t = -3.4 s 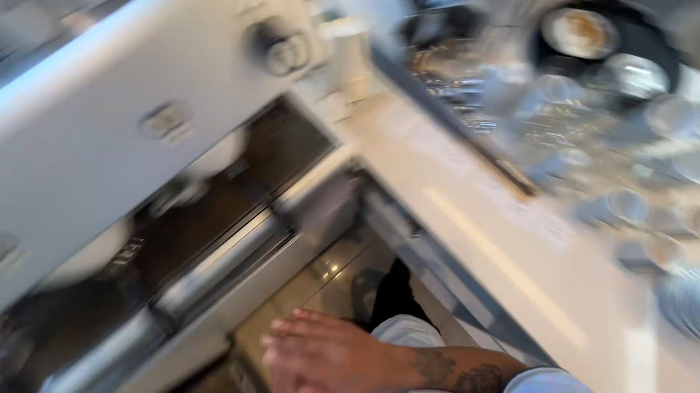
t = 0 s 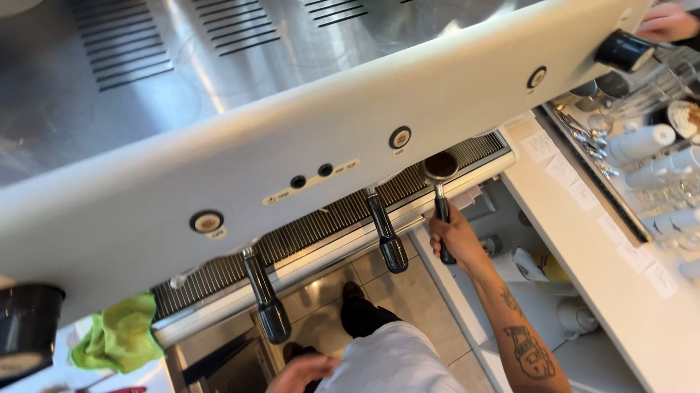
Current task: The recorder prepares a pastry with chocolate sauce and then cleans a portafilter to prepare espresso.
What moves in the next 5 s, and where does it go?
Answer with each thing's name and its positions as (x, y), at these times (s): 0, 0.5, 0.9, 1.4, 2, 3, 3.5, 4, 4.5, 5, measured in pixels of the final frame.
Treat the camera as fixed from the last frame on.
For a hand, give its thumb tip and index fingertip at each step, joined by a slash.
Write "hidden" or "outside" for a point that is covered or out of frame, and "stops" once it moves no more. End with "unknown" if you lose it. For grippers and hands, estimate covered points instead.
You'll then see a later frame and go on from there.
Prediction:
black-handled portafilter: (441, 196) (391, 289) (295, 338) (95, 272) (82, 256) (48, 267) (79, 282) (78, 285) (87, 295) (93, 307)
metal filter basket: (440, 165) (380, 258) (269, 316) (65, 248) (72, 229) (44, 236) (69, 252) (72, 253) (78, 221) (97, 213)
right hand: (431, 221)/(435, 218) (391, 323)/(396, 319) (309, 371)/(311, 362) (101, 301)/(115, 298) (126, 250)/(130, 256) (77, 232)/(84, 223) (76, 271)/(50, 215) (81, 266)/(67, 223) (82, 239)/(90, 189) (95, 228)/(100, 195)

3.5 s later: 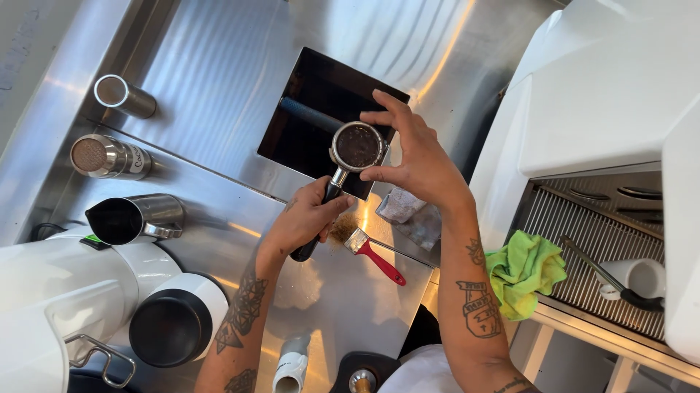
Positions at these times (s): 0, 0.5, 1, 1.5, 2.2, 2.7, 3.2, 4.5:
black-handled portafilter: (339, 178) (337, 180) (329, 187) (322, 198) (320, 201) (319, 201) (311, 199) (296, 208)
metal filter basket: (358, 145) (358, 147) (387, 112) (392, 103) (371, 101) (373, 76) (362, 109) (376, 115)
left hand: (351, 197)/(338, 204) (351, 199)/(335, 210) (344, 203)/(329, 213) (337, 214)/(321, 224) (333, 215)/(320, 225) (332, 218)/(318, 230) (320, 204)/(313, 226) (310, 210)/(305, 228)
right hand: (359, 181)/(377, 93) (363, 175)/(380, 111) (381, 141)/(423, 80) (380, 119)/(411, 81) (374, 114)/(372, 80) (366, 88)/(375, 53) (360, 102)/(382, 78) (362, 120)/(384, 97)

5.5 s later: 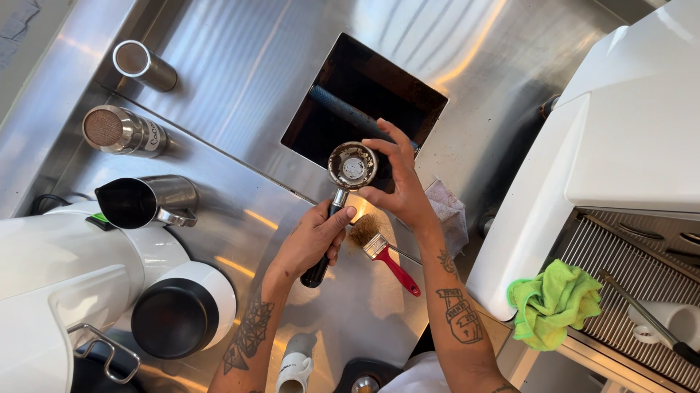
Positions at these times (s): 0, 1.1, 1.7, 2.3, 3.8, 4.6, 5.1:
black-handled portafilter: (339, 199) (322, 174) (326, 177) (323, 165) (332, 193) (305, 156) (305, 143)
metal filter basket: (352, 165) (335, 147) (341, 151) (332, 140) hidden (318, 129) (322, 122)
red-handled brush: (384, 254) (366, 145) (358, 153) (350, 127) (362, 236) (377, 175) (360, 149)
left hand: (353, 207)/(347, 224) (336, 185)/(320, 202) (338, 191)/(316, 198) (334, 182)/(316, 186) (354, 190)/(344, 194) (316, 171)/(297, 178) (308, 158)/(292, 162)
right hand: (359, 193)/(367, 144) (390, 170)/(384, 142) (375, 149)/(381, 155) (349, 159)/(352, 156) (275, 148)/(292, 72) (390, 216)/(387, 190) (357, 135)/(359, 136)

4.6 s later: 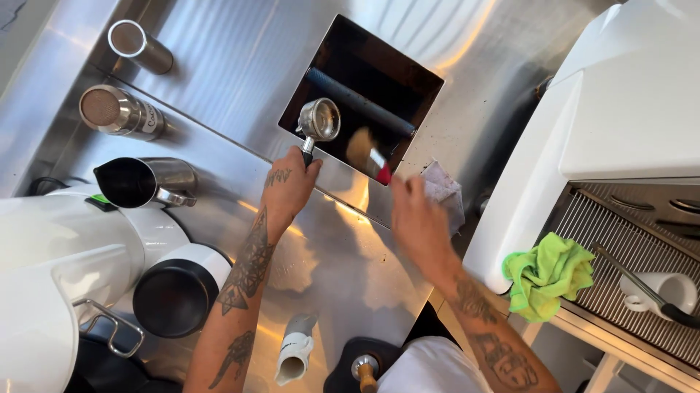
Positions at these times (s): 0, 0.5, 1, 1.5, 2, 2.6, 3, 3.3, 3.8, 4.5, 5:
black-handled portafilter: (308, 145) (308, 132) (303, 132) (306, 130) (307, 127) (282, 113) (304, 148) (317, 144) (318, 143) (328, 128) (267, 344)
metal filter basket: (322, 118) (326, 111) (320, 112) (322, 110) (326, 109) (289, 71) (315, 112) (326, 113) (329, 104) (334, 91) (226, 319)
red-handled brush: (380, 164) (363, 136) (344, 104) (353, 97) (353, 105) (327, 219) (332, 248) stops
stained grey cloth: (443, 192) (443, 192) (443, 192) (443, 192) (443, 192) (443, 192) (393, 141) (352, 103) (340, 117) (383, 155) (397, 187)
left hand: (319, 161)/(299, 168) (311, 148)/(295, 152) (305, 147)/(288, 150) (307, 147)/(294, 148) (293, 140)/(289, 142) (305, 126)/(286, 140) (325, 163)/(311, 172) (330, 165)/(312, 169) (324, 162)/(305, 158) (347, 146)/(329, 153) (286, 358)/(298, 342)
right hand: (393, 208)/(390, 181) (360, 123)/(362, 124) (360, 113)/(365, 109) (357, 110)/(362, 113) (369, 129)/(367, 120) (347, 228)/(349, 209) (403, 164)/(393, 137) (349, 146)/(337, 121) (350, 114)/(343, 94) (377, 159)/(387, 175) (418, 219)/(427, 172)

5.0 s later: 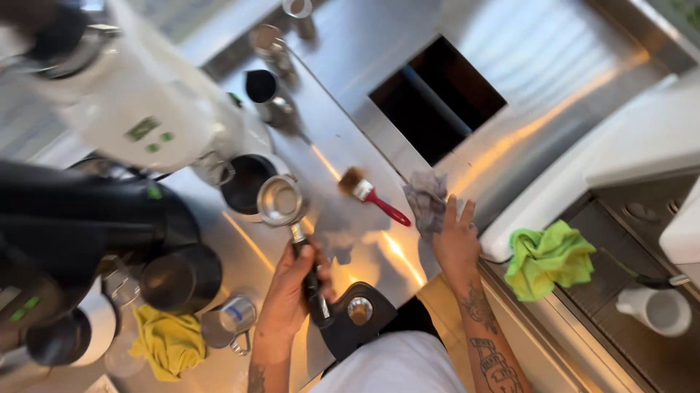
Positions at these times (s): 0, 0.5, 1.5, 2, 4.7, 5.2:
black-handled portafilter: (297, 235) (192, 209) (183, 195) (176, 191) (174, 184) (170, 193)
metal filter basket: (281, 200) (234, 190) (161, 174) (154, 170) (155, 162) (151, 173)
red-handled brush: (372, 196) (322, 225) (290, 224) stops
stained grey cloth: (427, 201) (342, 235) stops
wooden-handled metal tamper: (360, 311) (360, 311) (360, 311) (316, 307) (342, 285) (342, 285)
left hand: (307, 249)/(317, 249) (201, 204)/(204, 213) (213, 201)/(207, 209) (203, 202)/(204, 211) (198, 198)/(194, 208) (195, 202)/(194, 213)
right hand: (435, 236)/(455, 198) (341, 227)/(337, 201) (265, 254)/(256, 233) (325, 309)/(331, 288) unknown

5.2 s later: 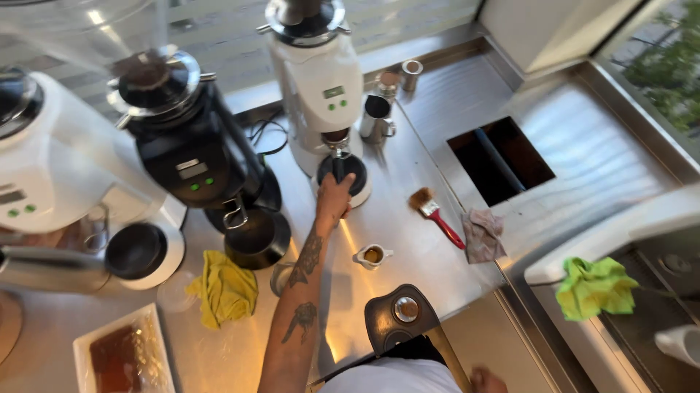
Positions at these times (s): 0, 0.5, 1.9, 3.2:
black-handled portafilter: (337, 157) (332, 158) (310, 266) (449, 348)
metal filter basket: (335, 136) (332, 136) (311, 234) (476, 316)
wooden-handled metal tamper: (406, 309) (400, 307) (306, 225) (419, 294)
left hand: (352, 171)/(341, 181) (346, 173)/(336, 185) (327, 304)/(312, 310) outside/(417, 352)
right hand: (469, 374)/(473, 362) (396, 312)/(401, 283) (295, 232)/(316, 220) (461, 377)/(432, 347)

